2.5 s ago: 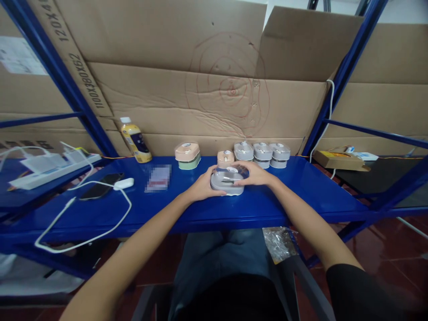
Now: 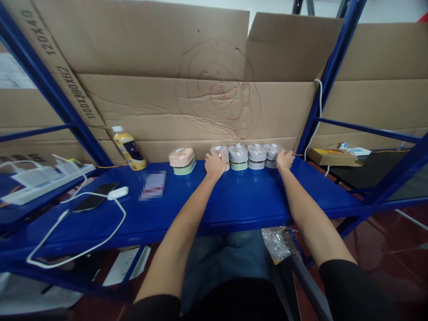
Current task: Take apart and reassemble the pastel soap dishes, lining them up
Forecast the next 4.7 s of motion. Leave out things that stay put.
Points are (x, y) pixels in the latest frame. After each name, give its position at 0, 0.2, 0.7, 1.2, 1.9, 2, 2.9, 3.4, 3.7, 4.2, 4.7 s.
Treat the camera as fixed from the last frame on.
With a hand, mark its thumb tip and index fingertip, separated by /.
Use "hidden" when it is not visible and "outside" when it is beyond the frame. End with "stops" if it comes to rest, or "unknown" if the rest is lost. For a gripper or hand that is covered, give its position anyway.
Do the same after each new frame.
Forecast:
peach soap dish: (181, 157) (181, 157) (183, 156) (183, 145) (223, 185) (223, 185) (216, 170) (222, 184) (223, 185) (224, 187) (201, 181)
clear soap dish lid: hidden hidden (183, 152) (182, 140) (224, 172) (238, 164) (250, 156) (237, 167) (223, 180) (224, 183) (201, 176)
left hand: (222, 151)/(212, 151) (211, 151)/(199, 147) (193, 162)/(170, 152) (192, 156)/(169, 140) (221, 199)/(218, 169) (221, 198)/(221, 173) (214, 181)/(215, 173) (221, 194)/(219, 172) (222, 198)/(217, 170) (224, 200)/(223, 173) (206, 189)/(196, 180)
right hand: (283, 150)/(283, 152) (285, 150)/(284, 152) (286, 150)/(284, 152) (286, 144)/(286, 144) (226, 184)/(223, 166) (232, 174)/(231, 160) (242, 159)/(244, 152) (231, 176)/(230, 163) (224, 193)/(216, 172) (225, 196)/(216, 174) (225, 180)/(224, 169)

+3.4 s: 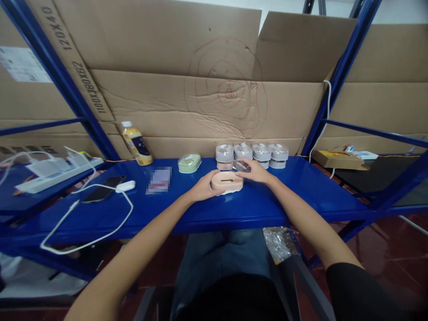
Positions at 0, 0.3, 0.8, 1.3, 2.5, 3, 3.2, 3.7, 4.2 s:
peach soap dish: (227, 182) (228, 183) (229, 185) (206, 178) (207, 162) stops
clear soap dish lid: (241, 166) (228, 178) (229, 181) (206, 173) (208, 158) hidden hidden hidden hidden
green soap dish: (189, 163) (189, 163) (189, 163) (189, 163) (226, 183) (231, 182) (234, 183) (213, 155) (233, 183)
clear soap dish lid: hidden hidden hidden (189, 159) (224, 180) (241, 164) (251, 157) (256, 154) (243, 166)
left hand: (225, 192)/(224, 171) (226, 196)/(221, 168) (228, 198)/(227, 171) (210, 186)/(200, 177) (228, 199)/(228, 184) (228, 193)/(230, 170) (231, 192)/(233, 182) (208, 161)/(212, 163) (231, 186)/(231, 174)
right hand: (236, 175)/(235, 161) (228, 191)/(221, 170) (229, 194)/(221, 172) (230, 179)/(228, 167) (229, 196)/(221, 169) (234, 172)/(235, 162) (242, 160)/(244, 155) (249, 153)/(250, 151) (236, 174)/(236, 162)

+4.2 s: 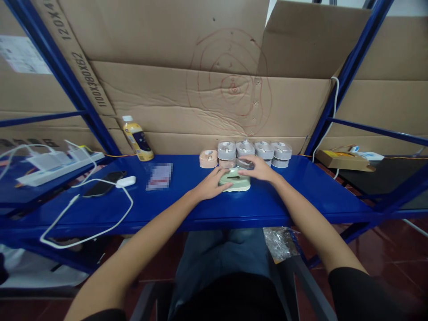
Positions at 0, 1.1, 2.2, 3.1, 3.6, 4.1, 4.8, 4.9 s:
gray soap dish: (227, 151) (227, 151) (227, 151) (226, 151) (212, 151) stops
peach soap dish: (209, 159) (209, 159) (209, 159) (212, 163) (197, 163) (191, 164) stops
green soap dish: (235, 181) (232, 178) (231, 179) (209, 149) (196, 151) (191, 150) stops
clear soap dish lid: (245, 164) (233, 173) (231, 176) (208, 145) (196, 146) hidden hidden hidden
gray soap dish: (282, 151) (282, 151) (282, 151) (281, 151) (269, 151) (267, 150) (230, 174) (231, 176)
clear soap dish lid: hidden hidden hidden hidden hidden (266, 146) (231, 170) (231, 172)
gray soap dish: (281, 163) (281, 163) (281, 163) (279, 163) (268, 163) (264, 160) stops
gray soap dish: (264, 151) (264, 151) (264, 151) (263, 150) (251, 151) (248, 150) stops
gray soap dish: (245, 149) (245, 149) (245, 149) (245, 150) (232, 151) stops
peach soap dish: (227, 163) (227, 163) (227, 163) (226, 163) (213, 164) (208, 164) stops
green soap dish: (245, 163) (245, 163) (245, 163) (245, 163) (232, 164) stops
gray soap dish: (263, 163) (263, 163) (263, 163) (262, 163) (251, 164) stops
left hand: (232, 184)/(232, 172) (236, 189)/(230, 161) (233, 194)/(233, 166) (213, 150)/(200, 146) (186, 150)/(186, 146) (184, 151)/(177, 146) (226, 184)/(225, 163) (227, 188)/(225, 164)
right hand: (238, 172)/(237, 160) (231, 190)/(226, 166) (228, 186)/(225, 168) (294, 145)/(287, 147) (269, 151)/(273, 149) (261, 156)/(275, 144) (241, 185)/(232, 165) (241, 188)/(231, 166)

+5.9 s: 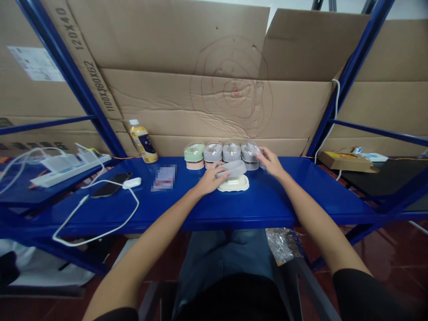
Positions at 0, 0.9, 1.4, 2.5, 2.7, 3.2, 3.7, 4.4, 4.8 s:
gray soap dish: (231, 170) (231, 173) (234, 178) (295, 184) (305, 170) (279, 160) stops
clear soap dish lid: (255, 152) (256, 158) (236, 173) (297, 179) (306, 167) hidden hidden hidden hidden
gray soap dish: (266, 161) (266, 161) (266, 161) (266, 161) (266, 161) (266, 161) (266, 165) (236, 185) (232, 174)
clear soap dish lid: hidden hidden hidden hidden hidden (266, 158) (266, 162) (249, 164) (258, 159)
left hand: (229, 173)/(229, 172) (229, 178)/(229, 175) (238, 191)/(228, 164) (235, 187)/(231, 174) (235, 188)/(231, 175) (235, 189)/(231, 176) (235, 190)/(232, 177) (235, 200)/(237, 173) (230, 182)/(232, 178)
right hand: (254, 154)/(254, 151) (250, 164)/(250, 157) (235, 187)/(231, 167) (296, 190)/(296, 173) (302, 170)/(311, 164) (281, 153)/(290, 153) (263, 175)/(265, 163) (243, 177)/(242, 155) (252, 167)/(257, 152)

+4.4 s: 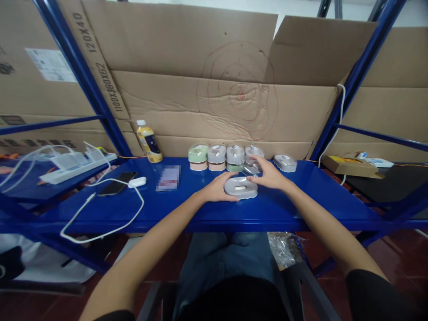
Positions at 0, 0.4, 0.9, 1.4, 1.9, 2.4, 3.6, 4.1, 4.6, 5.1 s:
gray soap dish: (241, 187) (237, 177) (239, 178) (245, 188) (247, 189) (246, 190) (275, 176) (270, 164) stops
clear soap dish lid: (252, 166) (262, 162) (263, 161) (246, 181) (247, 184) (245, 185) (276, 173) hidden hidden hidden
cream soap dish tray: (243, 197) (243, 197) (243, 197) (243, 197) (243, 197) (254, 201) hidden hidden hidden hidden
gray soap dish: (254, 152) (254, 152) (254, 152) (254, 152) (254, 152) (254, 152) (254, 152) (253, 154) (260, 147) (240, 185)
clear soap dish lid: hidden hidden hidden hidden hidden hidden hidden (254, 150) (262, 144) (241, 182)
left hand: (238, 202)/(240, 175) (234, 184)/(235, 180) (235, 187)/(235, 181) (240, 202)/(237, 168) (241, 203)/(239, 166) (242, 205)/(240, 168) (239, 195)/(238, 174) (239, 195)/(239, 177) (239, 186)/(235, 169) (237, 199)/(236, 172)
right hand: (246, 179)/(246, 157) (256, 170)/(260, 155) (258, 170)/(259, 155) (252, 196)/(239, 173) (248, 200)/(235, 178) (246, 202)/(234, 178) (278, 186)/(279, 170) (258, 157)/(264, 151) (262, 151)/(268, 144) (250, 198)/(239, 175)

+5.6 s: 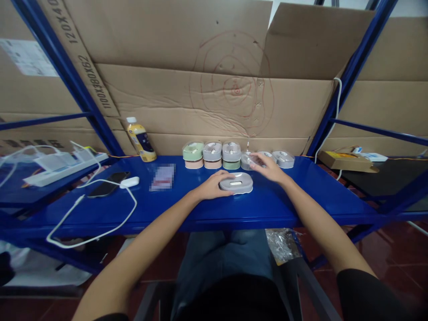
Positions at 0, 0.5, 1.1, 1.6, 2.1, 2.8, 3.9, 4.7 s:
gray soap dish: (236, 184) (221, 157) (238, 183) (236, 183) (236, 179) (284, 149) stops
clear soap dish lid: (255, 160) (262, 156) (241, 175) (237, 179) (237, 174) (284, 146) stops
gray soap dish: (231, 152) (231, 152) (231, 152) (231, 152) (231, 152) (231, 152) (237, 146) (233, 180)
left hand: (235, 195)/(237, 178) (217, 165)/(218, 167) (236, 196)/(234, 169) (235, 198)/(231, 166) (232, 189)/(227, 162) (228, 176)/(222, 162) (222, 164)/(217, 158) (233, 197)/(229, 165)
right hand: (249, 166)/(247, 157) (257, 155)/(254, 151) (242, 187)/(235, 168) (237, 195)/(229, 172) (243, 189)/(235, 168) (278, 152)/(295, 145) (243, 153)/(244, 138) (232, 191)/(227, 170)

